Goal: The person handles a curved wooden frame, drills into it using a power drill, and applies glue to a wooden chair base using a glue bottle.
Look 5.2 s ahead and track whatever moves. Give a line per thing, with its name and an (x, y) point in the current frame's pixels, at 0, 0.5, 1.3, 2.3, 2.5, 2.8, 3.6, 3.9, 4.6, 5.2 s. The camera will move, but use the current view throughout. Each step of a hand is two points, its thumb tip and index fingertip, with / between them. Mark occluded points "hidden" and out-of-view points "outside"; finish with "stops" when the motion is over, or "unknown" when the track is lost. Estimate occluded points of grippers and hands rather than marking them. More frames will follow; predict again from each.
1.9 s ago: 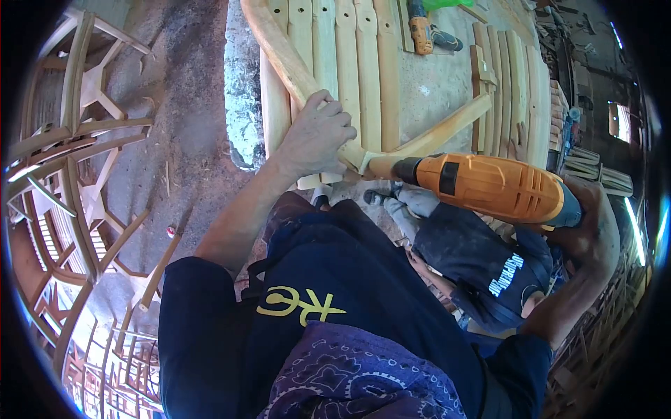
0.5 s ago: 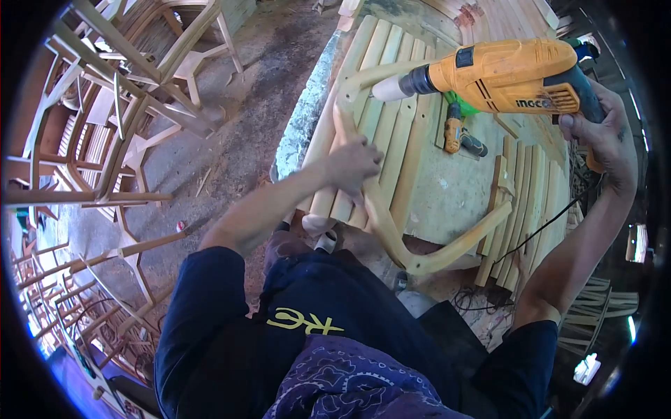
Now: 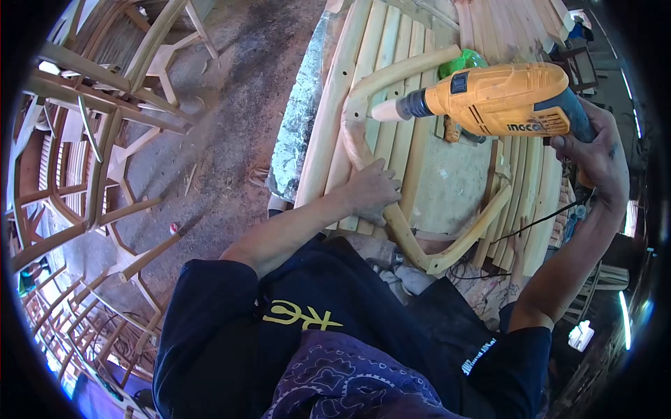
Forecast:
large orange corded power drill: (501, 101) (491, 103) (474, 83) (457, 89) (451, 89) (454, 89) (464, 89) (486, 87) (487, 101) (487, 110)
right hand: (551, 140)/(556, 104) (539, 140)/(541, 107) (524, 111)/(534, 68) (517, 120)/(528, 61) (513, 119)/(523, 59) (509, 122)/(528, 68) (517, 130)/(520, 88) (539, 116)/(546, 84) (538, 137)/(541, 116) (529, 142)/(529, 122)

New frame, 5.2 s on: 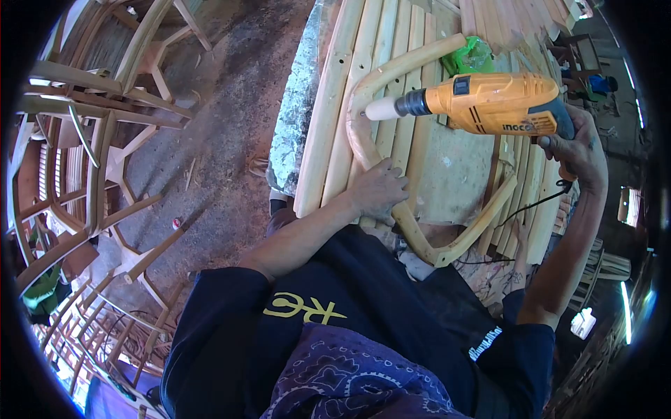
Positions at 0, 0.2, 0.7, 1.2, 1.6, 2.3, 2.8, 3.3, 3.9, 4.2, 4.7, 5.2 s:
curved U-shaped wooden frame: (389, 192) (388, 192) (389, 191) (390, 194) (390, 194) (379, 176) (384, 173) (388, 181) (389, 186) (382, 180) (367, 171) (375, 217)
large orange corded power drill: (495, 104) (487, 102) (475, 85) (446, 68) (457, 72) (560, 220) (534, 258) (542, 265) (476, 274) (462, 251) (466, 222) (471, 218)
left hand: (387, 220)/(396, 197) (392, 208)/(394, 197) (387, 223)/(395, 198) (388, 219)/(395, 197) (387, 222)/(395, 197) (377, 203)/(387, 174) (377, 195)/(392, 166) (381, 195)/(393, 165) (398, 169)/(399, 146) (395, 151)/(371, 105) (366, 113)/(332, 96) (383, 156)/(360, 141)
right hand: (539, 140)/(538, 117) (535, 140)/(533, 112) (529, 127)/(531, 85) (517, 99)/(527, 38) (519, 111)/(525, 81) (600, 275)/(629, 248) (564, 301)/(581, 271) (547, 307)/(556, 296) (473, 295)/(467, 288) (459, 274)/(453, 269) (474, 239)/(465, 233) (478, 236)/(467, 230)

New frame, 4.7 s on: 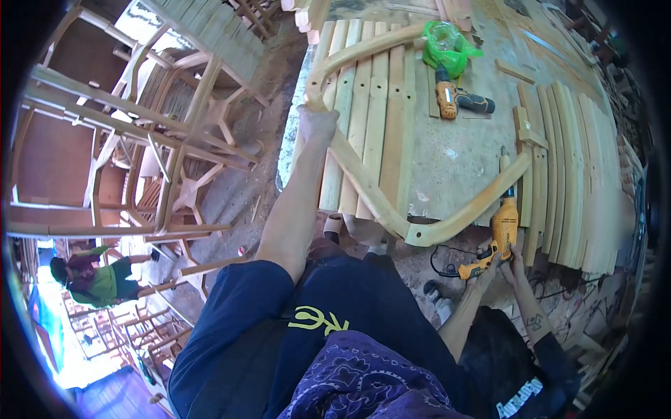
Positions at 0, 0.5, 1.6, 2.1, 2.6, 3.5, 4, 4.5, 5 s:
curved U-shaped wooden frame: (354, 170) (307, 196) (231, 342) (231, 386) outside outside outside outside outside
large orange corded power drill: (504, 228) (507, 220) (402, 351) hidden hidden hidden hidden hidden hidden
left hand: (335, 115)/(310, 110) (305, 128)/(292, 123) (219, 308)/(222, 305) (276, 332)/(290, 324) (260, 393)/(251, 381) (200, 414)/(204, 416) (208, 411)/(215, 413) (212, 411)/(219, 413) (199, 409)/(203, 411)
right hand: (511, 245)/(501, 240) (513, 238)/(502, 234) (287, 290)/(290, 263) (200, 357)/(197, 343) (195, 389)/(195, 380) (183, 394)/(186, 393) outside outside outside

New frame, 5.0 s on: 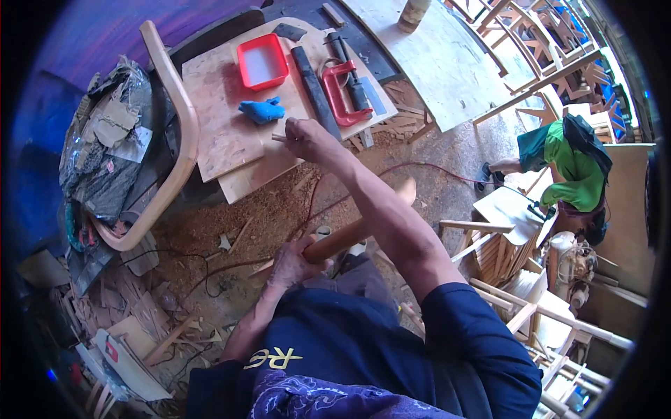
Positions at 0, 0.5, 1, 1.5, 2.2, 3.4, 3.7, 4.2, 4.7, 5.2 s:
curved U-shaped wooden frame: (338, 241) (487, 143) (538, 135) (512, 95) (481, 75) (575, 181) (575, 181) hidden hidden hidden
white plastic glue bottle: (414, 13) (414, 13) (414, 13) (414, 13) outside (548, 270) (552, 284) (542, 293) (535, 309) (525, 337)
small wooden dowels: (281, 138) (552, 162) (527, 213) (535, 170) hidden hidden (545, 277) (545, 294) (540, 319) (520, 296)
left hand: (330, 264)/(317, 247) (402, 178)/(389, 173) (457, 87)/(457, 107) (455, 93)/(448, 112) outside (548, 272)/(544, 272) (553, 286)/(548, 288) (542, 283)/(546, 297) (540, 308)/(541, 321) (516, 307)/(514, 298)
right hand: (285, 137)/(288, 131) (554, 176)/(558, 151) (527, 218)/(525, 214) (536, 174)/(530, 172) (516, 140)/(511, 141) (547, 275)/(545, 274) (541, 286)/(540, 284) (526, 298)/(524, 280) (533, 319)/(526, 315) (531, 334)/(526, 344)

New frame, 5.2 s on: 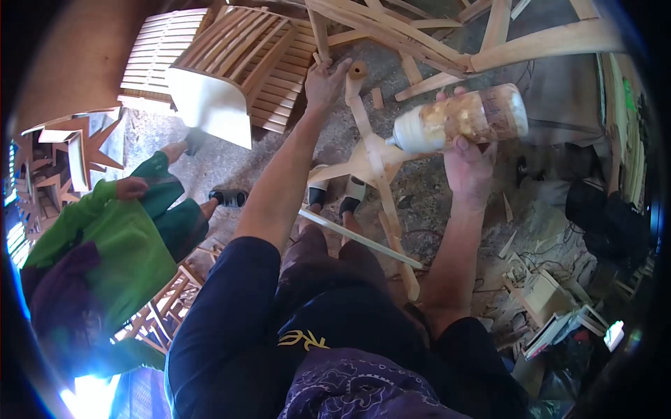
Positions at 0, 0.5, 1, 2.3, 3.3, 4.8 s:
white plastic glue bottle: (461, 119) (400, 45) (360, 39) (353, 51) (358, 46) (360, 43)
small wooden dowels: (318, 60) (326, 92) (321, 171) (236, 197) (257, 194) (257, 193)
left hand: (351, 66)/(328, 63) (349, 114)/(337, 98) (322, 182)/(327, 177) (242, 208)/(245, 201) (260, 206)/(264, 200) (261, 204)/(264, 198)
right hand: (461, 141)/(477, 89) (401, 59)/(421, 30) (365, 46)/(379, 27) (364, 53)/(378, 31) (366, 50)/(385, 29) (368, 47)/(386, 27)

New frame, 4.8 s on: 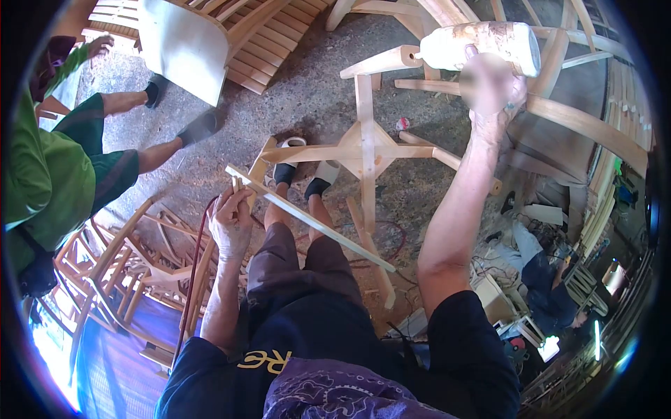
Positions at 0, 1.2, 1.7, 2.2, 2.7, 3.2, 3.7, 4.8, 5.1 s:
white plastic glue bottle: (479, 48) (473, 43) (473, 44) (472, 43) (471, 42) (468, 44) (467, 44) (495, 96) (504, 138)
small wooden dowels: (237, 184) (235, 184) (233, 184) (228, 185) (235, 187) (234, 189) (232, 189) (408, 50) (420, 55)
left hand: (241, 201)/(246, 193) (240, 200)/(245, 192) (238, 198)/(244, 190) (232, 199)/(235, 194) (235, 196)/(230, 183) (234, 195)/(230, 185) (233, 195)/(230, 185) (405, 56)/(400, 43) (419, 59)/(414, 50)
right hand: (471, 51)/(497, 40) (462, 46)/(488, 35) (464, 48)/(483, 36) (463, 45)/(485, 34) (463, 44)/(480, 35) (460, 47)/(478, 38) (460, 48)/(477, 37) (493, 98)/(505, 90) (511, 144)/(521, 136)

